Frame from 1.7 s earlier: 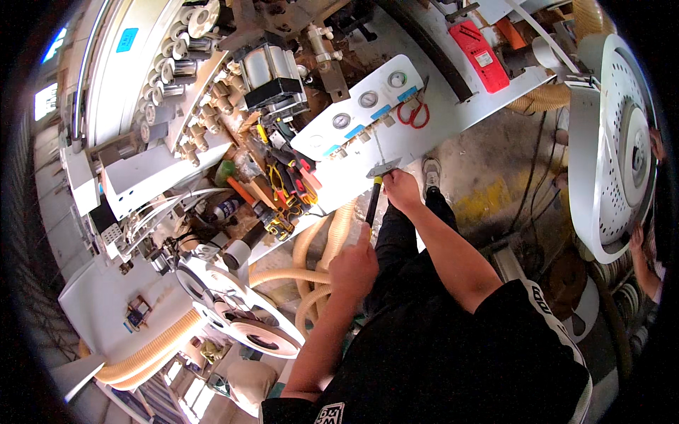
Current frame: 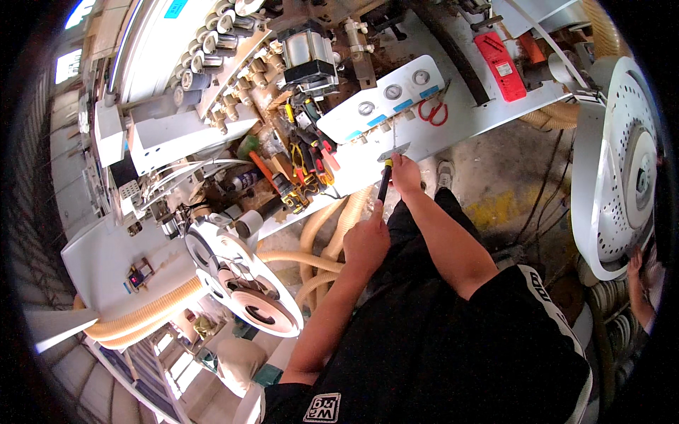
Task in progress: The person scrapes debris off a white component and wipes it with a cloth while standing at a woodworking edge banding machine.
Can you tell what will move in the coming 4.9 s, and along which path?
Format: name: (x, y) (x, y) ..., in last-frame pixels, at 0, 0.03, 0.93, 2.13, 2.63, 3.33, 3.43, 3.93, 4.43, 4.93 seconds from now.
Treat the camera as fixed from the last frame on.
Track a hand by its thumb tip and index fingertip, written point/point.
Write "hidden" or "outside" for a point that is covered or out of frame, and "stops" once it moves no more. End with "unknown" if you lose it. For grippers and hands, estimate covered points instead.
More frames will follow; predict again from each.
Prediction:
hammer with yellow and black handle: (384, 183) (385, 183) (385, 184) (392, 166) (387, 179) (393, 191) (392, 191) (392, 185) (384, 183) (375, 178)
left hand: (383, 221)/(379, 201) (382, 221)/(379, 201) (383, 221)/(379, 204) (392, 202)/(386, 185) (385, 216)/(378, 198) (386, 231)/(385, 211) (384, 229)/(385, 210) (385, 226)/(382, 206) (377, 221)/(375, 201) (365, 210)/(366, 193)
right hand: (394, 152)/(390, 164) (393, 152)/(389, 164) (395, 151)/(389, 166) (401, 135)/(392, 146) (413, 156)/(407, 160) (404, 162)/(399, 167) (403, 163)/(398, 168) (406, 163)/(410, 169) (399, 162)/(402, 167) (393, 157)/(398, 161)

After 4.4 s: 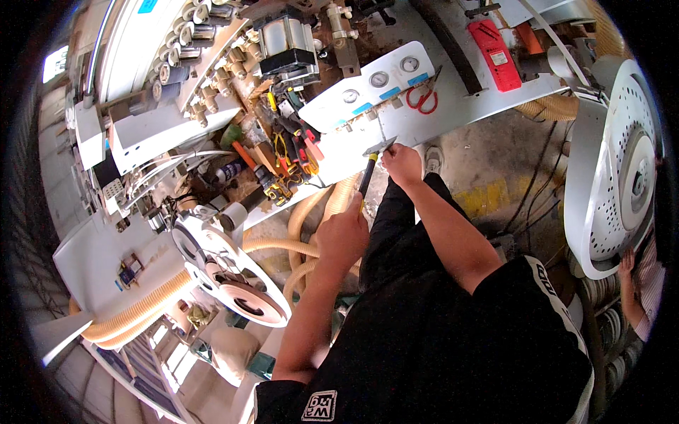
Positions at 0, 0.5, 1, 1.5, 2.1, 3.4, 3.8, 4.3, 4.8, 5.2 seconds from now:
hammer with yellow and black handle: (366, 177) (357, 172) (362, 170) (369, 173) (366, 171) (364, 178) (369, 175) (373, 171) (362, 149) (369, 180)
left hand: (360, 217)/(357, 195) (347, 206)/(348, 187) (350, 203)/(351, 183) (358, 208)/(359, 188) (359, 208)/(359, 188) (356, 215)/(356, 196) (362, 213)/(360, 194) (368, 211)/(367, 190) (358, 180)/(355, 168) (360, 219)/(358, 198)

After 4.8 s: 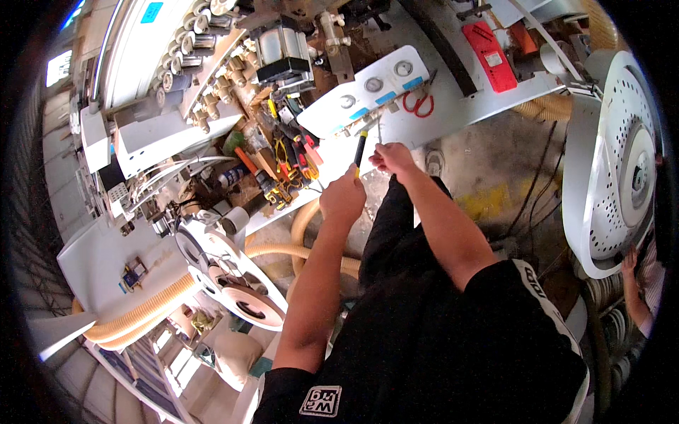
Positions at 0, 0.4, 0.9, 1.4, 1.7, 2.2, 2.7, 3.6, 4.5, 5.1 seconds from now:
hammer with yellow and black handle: (360, 152) (367, 182) (371, 174) (377, 173) (378, 168) (372, 155) (372, 174) (366, 176) stops
thin whitish metal strip: (380, 129) (392, 130) (390, 124) (394, 126) (395, 122) (396, 127) (390, 123) (387, 124) (384, 129) (384, 132)
left hand: (357, 182)/(354, 171) (358, 220)/(356, 200) (363, 209)/(362, 192) (370, 210)/(369, 192) (375, 206)/(372, 188) (366, 184)/(364, 169) (364, 209)/(362, 191) (361, 214)/(358, 194) (354, 215)/(353, 195) (354, 212)/(354, 192)
right hand: (376, 147)/(373, 158) (389, 152)/(388, 159) (385, 156)/(386, 155) (391, 146)/(394, 157) (395, 138)/(395, 154) (396, 145)/(395, 152) (387, 148)/(385, 154) (381, 145)/(383, 157) (386, 149)/(385, 157) (386, 154)/(387, 163)

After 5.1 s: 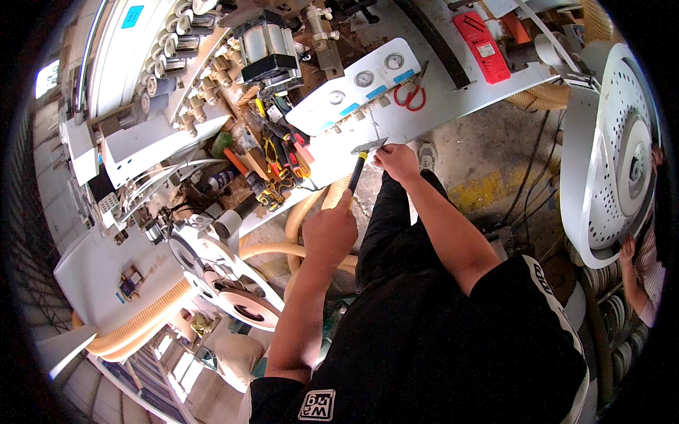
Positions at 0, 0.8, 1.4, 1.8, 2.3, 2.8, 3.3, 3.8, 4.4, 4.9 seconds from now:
hammer with yellow and black handle: (355, 175) (358, 171) (354, 168) (374, 160) (375, 134) (370, 135) stops
thin whitish metal strip: (375, 127) (373, 125) (385, 137) (427, 151) (450, 160) (422, 156) (468, 177) (468, 174) (475, 171) (461, 172)
left hand: (347, 212)/(347, 192) (353, 211)/(351, 192) (351, 197)/(343, 184) (364, 195)/(354, 177) (365, 159)/(357, 147) (422, 192)/(418, 196) (446, 222)/(440, 231) (443, 218)/(434, 226) (455, 220)/(445, 229) (446, 227)/(440, 235)
right hand: (378, 150)/(379, 159) (373, 146)/(373, 158) (394, 158)/(397, 171) (435, 182)/(431, 189) (452, 196)/(445, 197) (429, 220)/(430, 210) (450, 211)/(452, 214) (452, 212)/(453, 211) (481, 199)/(483, 190) (449, 218)/(453, 220)

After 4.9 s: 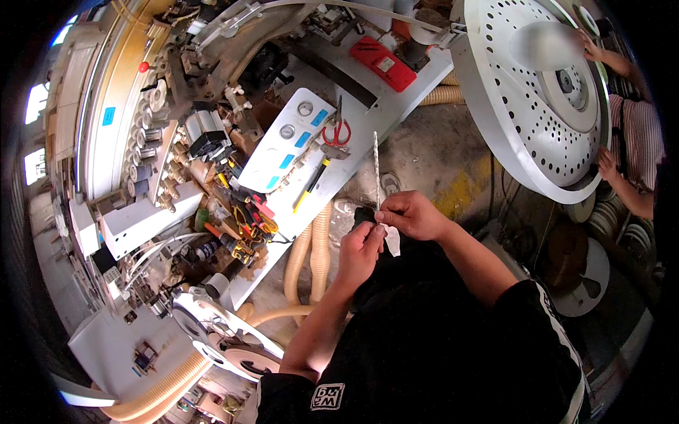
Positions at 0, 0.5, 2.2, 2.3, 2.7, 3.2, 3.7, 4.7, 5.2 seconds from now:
hammer with yellow and black handle: (315, 179) (315, 179) (315, 179) (315, 179) (316, 179) (321, 205) (322, 222) (325, 265) (312, 243)
thin whitish metal strip: (377, 175) (371, 178) (355, 202) (361, 202) (391, 180) (401, 188) (394, 190) (380, 193) (340, 194)
left hand: (381, 228)/(382, 238) (378, 229)/(387, 242) (368, 240)/(377, 251) (370, 238)/(379, 249) (321, 207)/(310, 199) (321, 232)/(315, 224) (328, 245)/(322, 235) (330, 285)/(321, 275) (325, 271)/(318, 261)
right hand: (379, 219)/(388, 219) (381, 222)/(388, 224) (380, 224)/(384, 227) (377, 229)/(377, 233) (396, 208)/(401, 219) (406, 214)/(413, 224) (407, 211)/(414, 219) (394, 216)/(401, 222) (352, 215)/(361, 220)

